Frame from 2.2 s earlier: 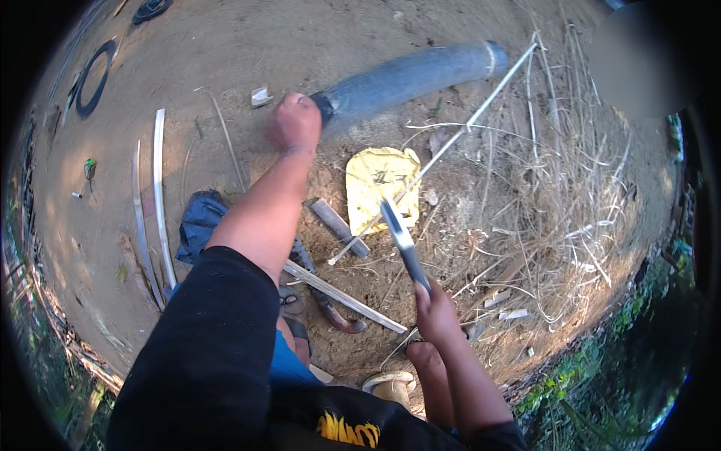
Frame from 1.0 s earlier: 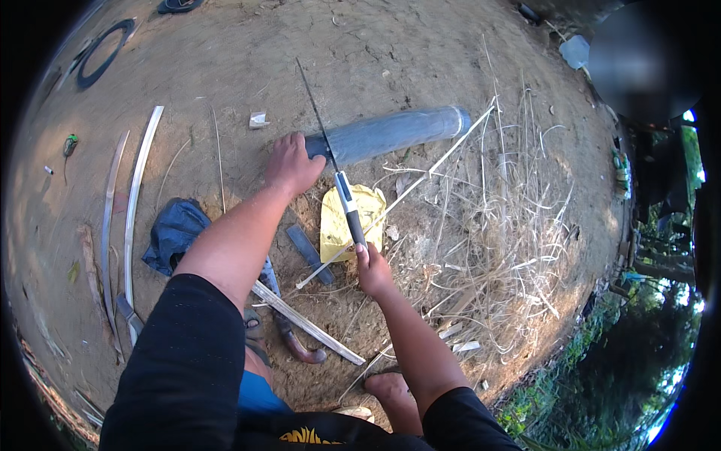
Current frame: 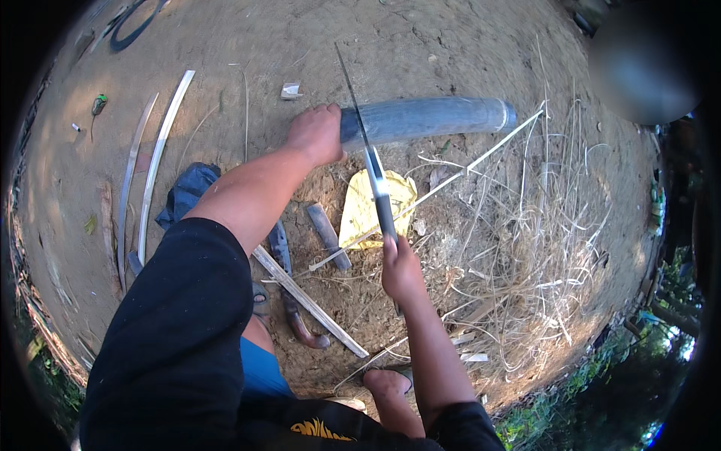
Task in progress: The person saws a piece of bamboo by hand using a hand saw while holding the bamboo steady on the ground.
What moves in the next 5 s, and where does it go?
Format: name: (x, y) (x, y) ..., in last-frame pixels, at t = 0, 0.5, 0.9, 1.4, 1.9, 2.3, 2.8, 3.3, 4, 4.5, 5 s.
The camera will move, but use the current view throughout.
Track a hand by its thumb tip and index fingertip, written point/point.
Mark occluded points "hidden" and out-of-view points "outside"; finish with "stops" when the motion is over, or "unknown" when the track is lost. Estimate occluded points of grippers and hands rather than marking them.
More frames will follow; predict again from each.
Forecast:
hand saw with grey and white handle: (375, 167) (373, 171) (371, 209) (373, 204) (385, 180) (379, 166) (386, 218) (388, 219) (391, 227) (381, 157) (398, 242)
thick grey bamboo section: (412, 117) (411, 116) (396, 113) (398, 114) (409, 102) (415, 116) (407, 118) (408, 120) (406, 121) (421, 118) (410, 122)
right hand: (384, 238)/(390, 243) (384, 256)/(389, 266) (389, 275)/(396, 276) (390, 265)/(395, 272) (391, 256)/(395, 263) (389, 248)/(395, 255) (397, 266)/(401, 275) (398, 273)/(403, 280) (402, 277)/(407, 283) (392, 240)/(395, 254) (405, 289)/(412, 290)

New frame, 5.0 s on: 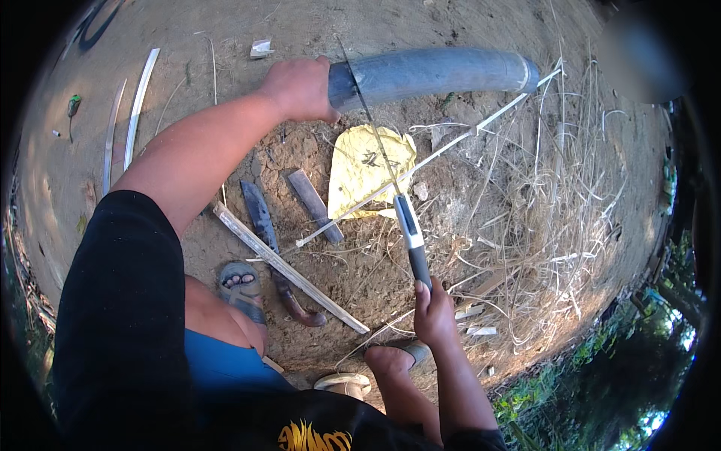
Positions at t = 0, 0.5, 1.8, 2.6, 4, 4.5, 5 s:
hand saw with grey and white handle: (404, 211) (381, 128) (481, 212) (383, 185) (371, 146) (411, 209) (402, 204)
thick grey bamboo section: (415, 72) (429, 73) (427, 93) (408, 71) (402, 65) (405, 60) (421, 75)
left hand: (331, 111)/(313, 70) (339, 114)/(322, 71) (337, 123)/(333, 76) (320, 107)/(312, 61) (327, 106)/(309, 66) (329, 105)/(309, 67) (336, 113)/(322, 71)
right hand: (412, 267)/(420, 266) (397, 218)/(405, 229) (445, 268)/(428, 266) (374, 267)/(385, 257) (388, 246)/(401, 245) (411, 276)/(416, 278) (406, 274)/(411, 273)

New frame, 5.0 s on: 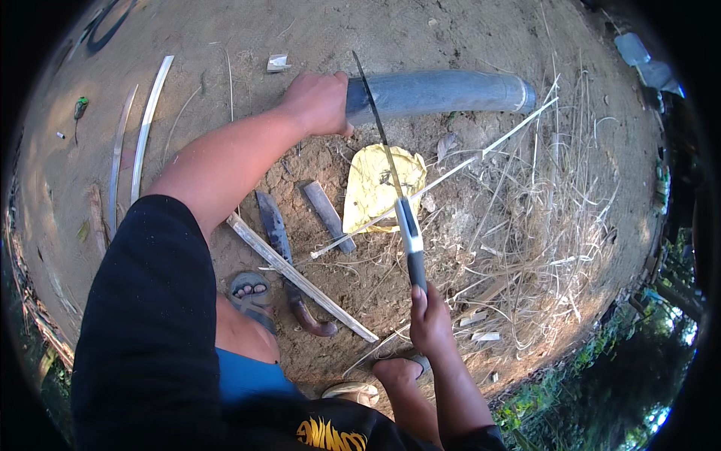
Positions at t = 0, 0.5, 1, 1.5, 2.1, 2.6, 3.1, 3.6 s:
hand saw with grey and white handle: (407, 213) (386, 131) (410, 229) (396, 122) (406, 206) (399, 116) (404, 129) (493, 217)
thick grey bamboo section: (422, 91) (430, 89) (421, 91) (441, 91) (414, 91) (445, 93) (420, 90) (426, 95)
right hand: (414, 278)/(417, 278) (402, 221)/(409, 234) (404, 252)/(411, 261) (404, 207)/(409, 224) (412, 264)/(419, 269) (404, 205)/(410, 225) (412, 213)/(411, 221) (448, 265)/(433, 257)

